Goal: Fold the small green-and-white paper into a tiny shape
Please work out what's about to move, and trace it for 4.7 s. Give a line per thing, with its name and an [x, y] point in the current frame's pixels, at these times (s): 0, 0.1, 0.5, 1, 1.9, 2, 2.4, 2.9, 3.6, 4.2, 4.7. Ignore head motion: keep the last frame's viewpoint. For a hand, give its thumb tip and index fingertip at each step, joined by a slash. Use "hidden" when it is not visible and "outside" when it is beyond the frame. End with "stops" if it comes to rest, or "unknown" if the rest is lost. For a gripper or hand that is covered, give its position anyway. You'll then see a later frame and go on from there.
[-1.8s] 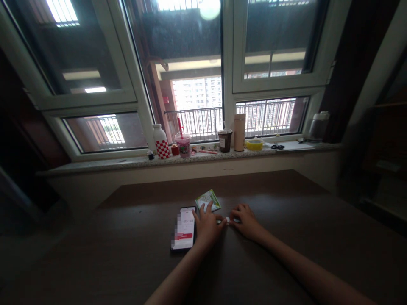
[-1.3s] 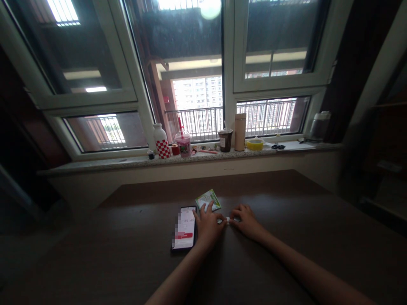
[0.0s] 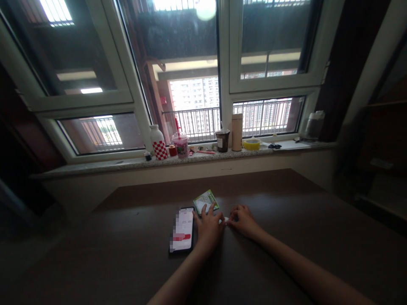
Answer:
right hand: [228, 222]/[230, 222] [228, 221]/[230, 222] [227, 221]/[230, 221] [228, 222]/[229, 221] [226, 223]/[230, 221] [227, 223]/[230, 221] [229, 224]/[229, 220] [234, 225]/[228, 219] [228, 224]/[229, 220] [235, 225]/[226, 215] [236, 225]/[227, 216]

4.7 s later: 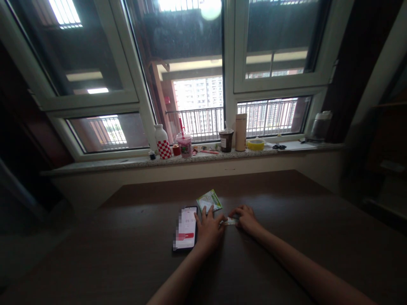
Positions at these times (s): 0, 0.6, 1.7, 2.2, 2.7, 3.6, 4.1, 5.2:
right hand: [238, 225]/[230, 216] [234, 223]/[234, 219] [234, 221]/[229, 222] [231, 223]/[229, 223] stops

